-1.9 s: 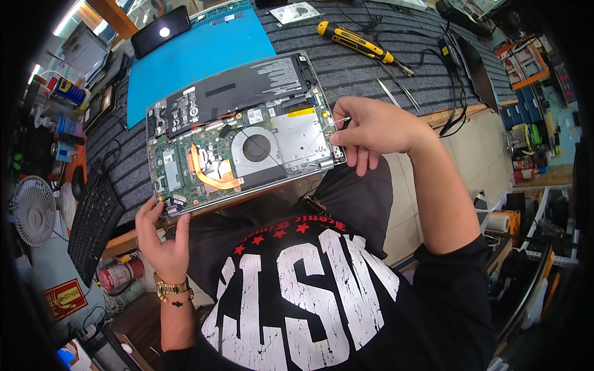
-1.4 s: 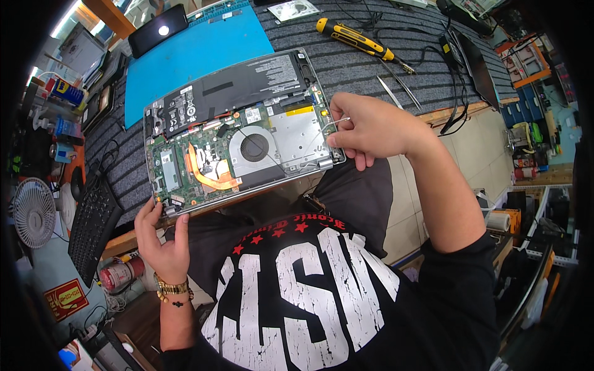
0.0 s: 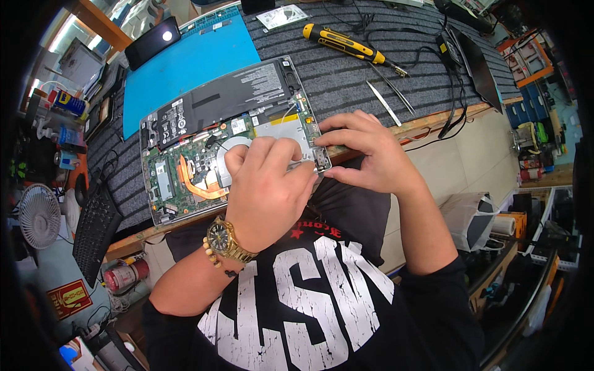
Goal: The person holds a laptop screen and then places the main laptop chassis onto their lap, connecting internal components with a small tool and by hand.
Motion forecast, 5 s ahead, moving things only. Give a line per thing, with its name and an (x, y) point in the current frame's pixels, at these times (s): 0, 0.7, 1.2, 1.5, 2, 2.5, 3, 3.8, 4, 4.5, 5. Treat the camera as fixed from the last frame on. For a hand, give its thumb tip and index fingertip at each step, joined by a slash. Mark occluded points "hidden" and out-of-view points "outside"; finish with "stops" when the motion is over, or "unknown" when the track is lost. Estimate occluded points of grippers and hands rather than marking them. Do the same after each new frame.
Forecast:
left hand: (309, 181)/(311, 169) (309, 180)/(312, 166) (311, 179)/(316, 161) (312, 180)/(319, 162) (305, 185)/(304, 166) (138, 180)/(134, 173) (151, 187)/(148, 184) (153, 187)/(149, 183) (158, 188)/(150, 183) stops
right hand: (333, 174)/(324, 144) (336, 176)/(328, 153) (336, 176)/(325, 152) (334, 178)/(326, 155) (332, 178)/(325, 153) (333, 179)/(331, 135) (334, 175)/(327, 134) (337, 137)/(324, 106) (325, 146)/(323, 105) (323, 152)/(316, 104) (326, 153)/(309, 97)

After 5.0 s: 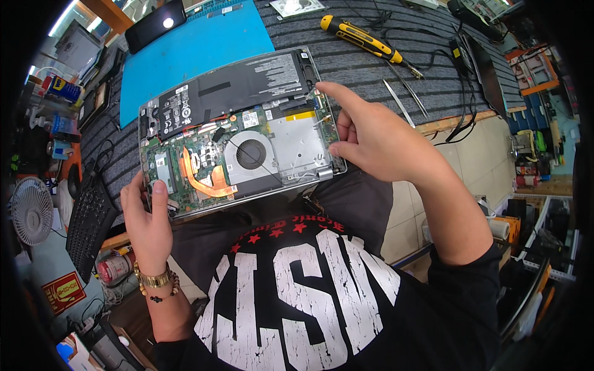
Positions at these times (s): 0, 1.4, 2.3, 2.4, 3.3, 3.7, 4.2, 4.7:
open laptop with exposed motherboard: (237, 131) (234, 148) (236, 147) (235, 146) (232, 158) (232, 158) (238, 143) (228, 135)
left hand: (158, 185)/(146, 173) (163, 191)/(145, 177) (164, 189)/(144, 179) (167, 189)/(143, 179) (151, 196)/(136, 179) (138, 185)/(137, 172) (147, 172)/(143, 164) (159, 160)/(152, 161)
right hand: (339, 151)/(324, 91) (337, 176)/(327, 189) (336, 177)/(333, 196) (336, 175)/(332, 194) (338, 203)/(331, 226) (338, 202)/(325, 218) (352, 167)/(340, 162) (351, 146)/(344, 138)

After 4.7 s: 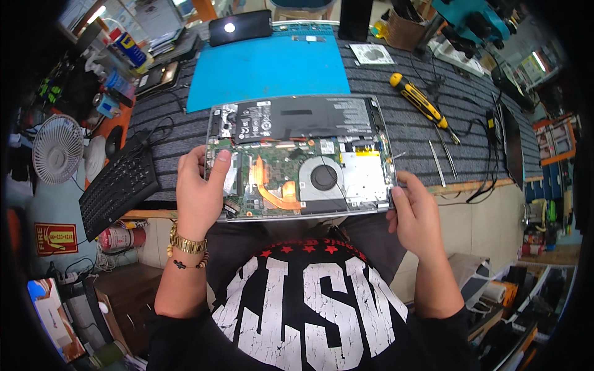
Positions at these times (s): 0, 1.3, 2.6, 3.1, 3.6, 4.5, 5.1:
open laptop with exposed motherboard: (298, 154) (294, 129) (302, 136) stops
left hand: (224, 155)/(211, 153) (186, 138)/(194, 128) (204, 136)/(204, 127) (207, 135)/(205, 129) (211, 135)/(206, 133) (204, 129)/(204, 131) (202, 129)/(201, 125)
right hand: (395, 191)/(390, 182) (386, 179)/(385, 162) (385, 181)/(394, 170) (386, 180)/(398, 171) (384, 180)/(397, 174) (382, 172)/(393, 181) (397, 168)/(390, 172)

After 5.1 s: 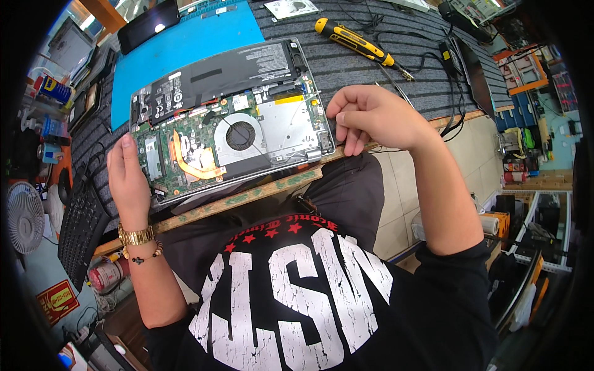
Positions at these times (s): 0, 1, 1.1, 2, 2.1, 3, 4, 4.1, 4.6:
open laptop with exposed motherboard: (226, 118) (229, 130) (227, 139) (207, 161) (201, 163) (195, 168) (200, 164) (201, 163) (217, 156)
left hand: (128, 142)/(130, 136) (138, 176)/(129, 154) (140, 181)/(129, 157) (274, 253)/(284, 235) (273, 255)/(279, 235) (275, 266)/(271, 253) (286, 260)/(274, 253) (286, 260)/(276, 252) (295, 239)/(296, 228)
right hand: (342, 120)/(336, 126) (339, 187)/(329, 156) (337, 198)/(327, 177) (304, 202)/(307, 238) (301, 204)/(305, 242) (292, 218)/(303, 253) (297, 226)/(301, 243) (297, 225)/(300, 240) (308, 207)/(306, 218)

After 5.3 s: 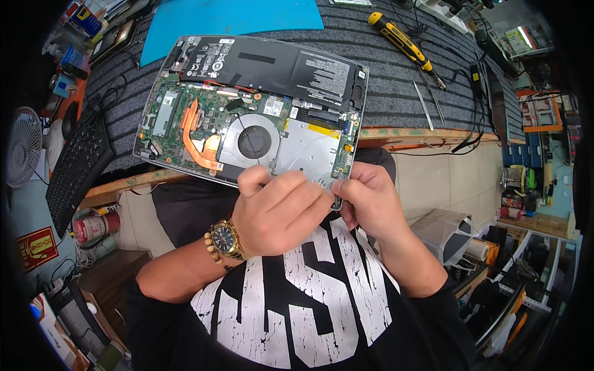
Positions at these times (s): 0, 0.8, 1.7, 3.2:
open laptop with exposed motherboard: (254, 111) (268, 95) (273, 84) (273, 85)
left hand: (311, 211)/(322, 198) (164, 92)/(163, 89) (140, 109)/(153, 93) (129, 112)/(151, 92)
right hand: (334, 181)/(329, 194) (385, 126)/(381, 129) (387, 114)/(375, 89) (383, 127)/(372, 91)

